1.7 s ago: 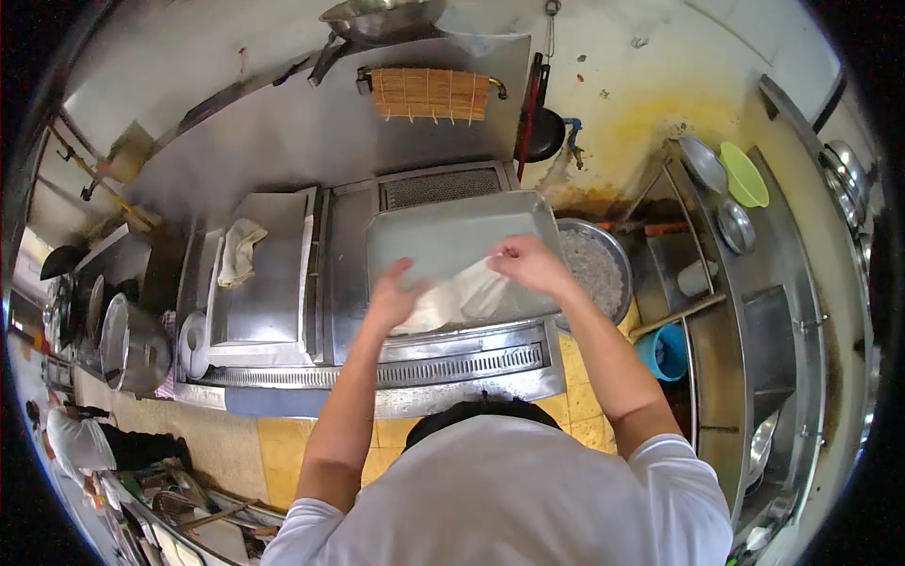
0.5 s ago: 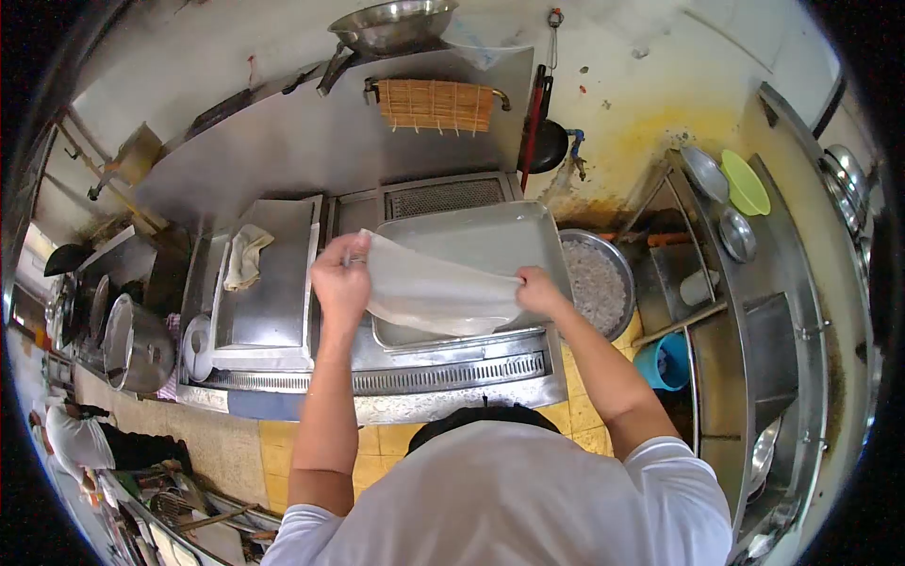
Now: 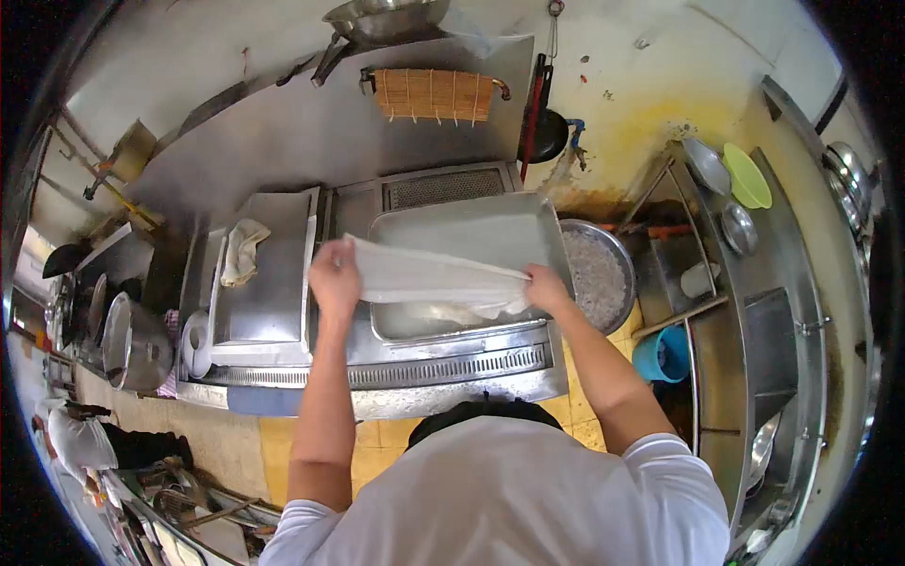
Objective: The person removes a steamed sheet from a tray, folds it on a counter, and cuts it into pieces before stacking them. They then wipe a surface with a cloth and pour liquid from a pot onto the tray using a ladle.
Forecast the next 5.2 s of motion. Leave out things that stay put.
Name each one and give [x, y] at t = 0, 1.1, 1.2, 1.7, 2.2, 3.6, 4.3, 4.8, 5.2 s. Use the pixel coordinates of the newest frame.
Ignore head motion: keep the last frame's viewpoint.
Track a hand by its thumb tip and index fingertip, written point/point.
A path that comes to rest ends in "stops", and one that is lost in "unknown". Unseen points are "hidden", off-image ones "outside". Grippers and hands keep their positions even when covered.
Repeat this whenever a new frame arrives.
white steaming cloth: [441, 283] [457, 301] [435, 278] [421, 279] [477, 262] [470, 255] [464, 257] [458, 266] [458, 266]
left hand: [349, 254]/[352, 245] [438, 242]/[447, 234] [382, 237]/[395, 217] [351, 236]/[358, 215] [466, 261]/[464, 268] [422, 221]/[410, 196] [408, 332]/[409, 323] [426, 388]/[410, 367] [402, 436]/[390, 428]
right hand: [526, 281]/[524, 276] [460, 249]/[452, 244] [473, 263]/[467, 260] [472, 278]/[466, 271] [478, 223]/[482, 230] [521, 216]/[526, 195] [504, 320]/[507, 315] [445, 342]/[450, 330] [414, 393]/[403, 378]

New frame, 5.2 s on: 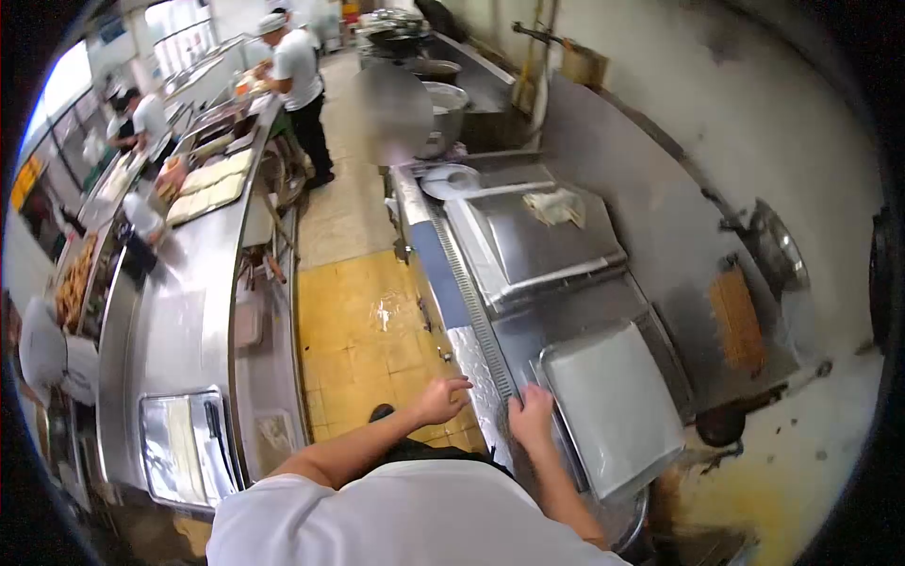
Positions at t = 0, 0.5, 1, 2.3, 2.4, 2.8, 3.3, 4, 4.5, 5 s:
left hand: [468, 400]/[470, 388] [348, 365]/[350, 359] [243, 363]/[245, 360] [165, 345]/[165, 350] [154, 352]/[155, 357] [141, 369]/[141, 376] [144, 368]/[144, 375] [146, 362]/[146, 371] [134, 353]/[136, 359] [141, 364]/[145, 372]
right hand: [514, 401]/[523, 388] [386, 364]/[393, 362] [265, 351]/[269, 345] [179, 304]/[182, 305] [172, 307]/[174, 307] [157, 308]/[159, 307] [166, 287]/[169, 287] [154, 301]/[157, 301] [141, 340]/[144, 347] [151, 304]/[152, 306]

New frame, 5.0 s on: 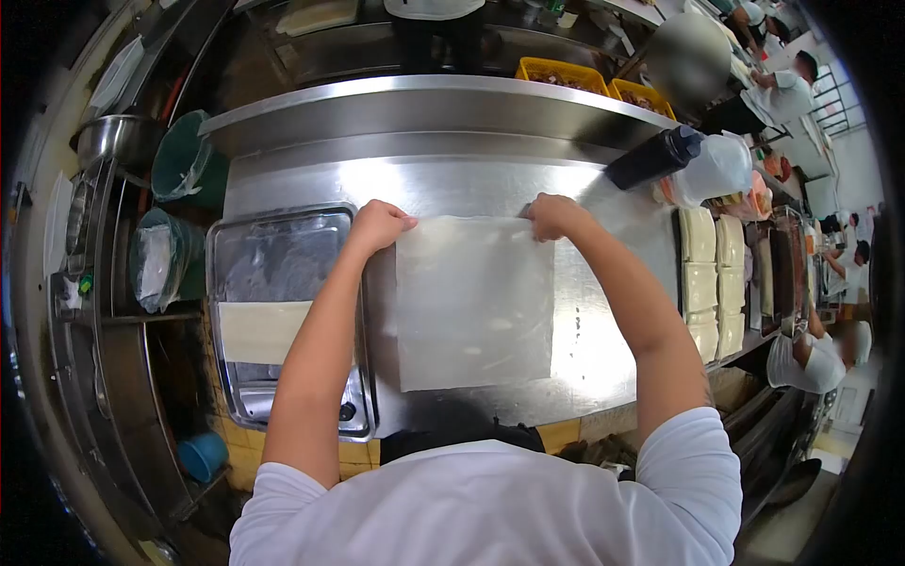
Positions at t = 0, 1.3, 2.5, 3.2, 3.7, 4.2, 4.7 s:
steamed rice sheet: [474, 300] [481, 334] [481, 324] [474, 332] [476, 324] [481, 331] [483, 373]
left hand: [414, 222]/[404, 224] [393, 320]/[396, 317] [408, 286]/[405, 277] [420, 299]/[411, 295] [424, 293]/[416, 287] [421, 317]/[416, 305] [408, 409]/[411, 397]
right hand: [542, 235]/[539, 230] [567, 320]/[563, 313] [401, 320]/[418, 283] [439, 290]/[433, 273] [550, 290]/[541, 284] [571, 311]/[568, 308] [567, 392]/[563, 386]

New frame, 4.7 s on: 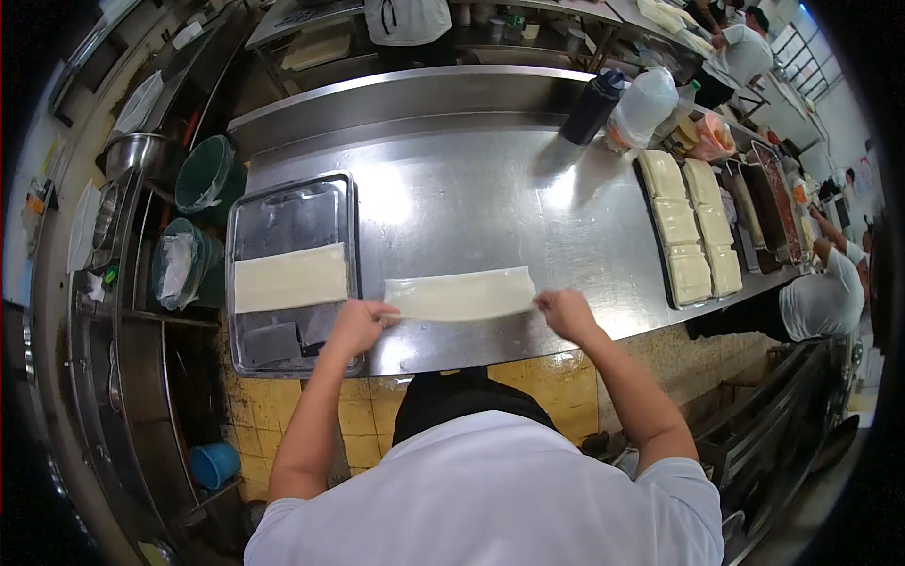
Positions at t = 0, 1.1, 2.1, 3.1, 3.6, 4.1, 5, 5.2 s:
steamed rice sheet: [461, 296] [459, 307] [557, 308] [301, 307] [289, 279] stops
left hand: [388, 320]/[391, 310] [400, 301]/[394, 298] [575, 270]/[562, 267] [234, 288]/[236, 292] [227, 266]/[229, 266] [226, 264]/[228, 265] [229, 291]/[219, 282] [230, 302]/[227, 291]
right hand: [543, 305]/[539, 302] [412, 291]/[413, 280] [549, 319]/[550, 311] [340, 292]/[336, 286] [315, 261]/[314, 254] [316, 261]/[315, 254] [322, 285]/[332, 270] [307, 327]/[314, 316]

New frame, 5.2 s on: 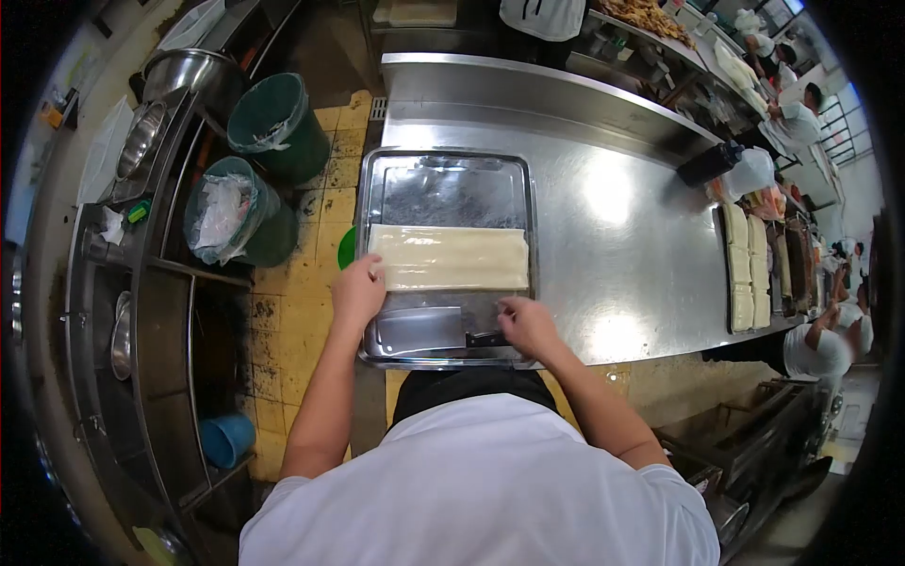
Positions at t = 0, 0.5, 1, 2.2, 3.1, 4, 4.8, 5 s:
cleaver with black handle: [434, 330] [435, 330] [424, 316] [449, 263] [449, 259] [445, 263] [422, 287] [415, 324]
left hand: [382, 275]/[375, 260] [403, 319]/[393, 304] [365, 281]/[357, 265] [388, 301]/[387, 291] [378, 235]/[375, 229] [465, 225]/[462, 217] [382, 216]/[380, 210] [383, 257]/[384, 251]
right hand: [502, 318]/[505, 306] [481, 349]/[474, 336] [452, 352]/[471, 345] [452, 292]/[439, 316] [455, 288]/[441, 312] [453, 293]/[442, 317] [453, 337]/[461, 332] [465, 355]/[466, 334]

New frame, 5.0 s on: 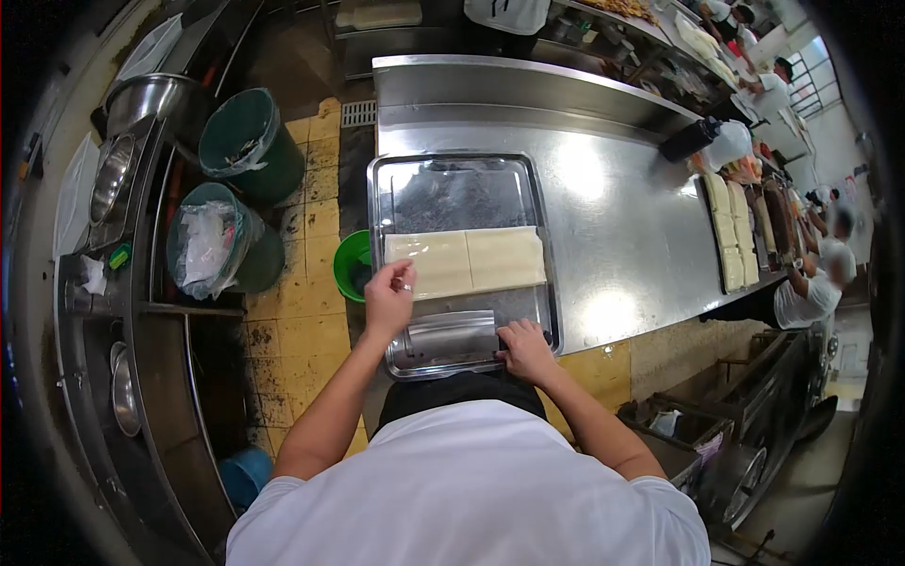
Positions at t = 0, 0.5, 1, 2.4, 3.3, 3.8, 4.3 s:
cleaver with black handle: [455, 334] [477, 333] [477, 333] [477, 333] [477, 333] [477, 333] hidden
folded rice sheet piece: [506, 258] [506, 258] [505, 258] [534, 320] [543, 336] [588, 357] [684, 403]
folded rice sheet piece: [430, 265] [430, 265] [430, 265] [433, 268] [434, 270] [510, 298] [664, 359]
left hand: [411, 271]/[409, 264] [470, 291]/[468, 286] [465, 295]/[463, 291] [440, 253]/[421, 238] [432, 267]/[432, 258] [505, 290]/[506, 287] [661, 351]/[656, 347]
right hand: [501, 354]/[500, 334] [504, 242]/[509, 227] [497, 252]/[497, 242] [554, 323]/[536, 304] [560, 340]/[548, 316] [606, 363]/[592, 337] [697, 410]/[690, 391]

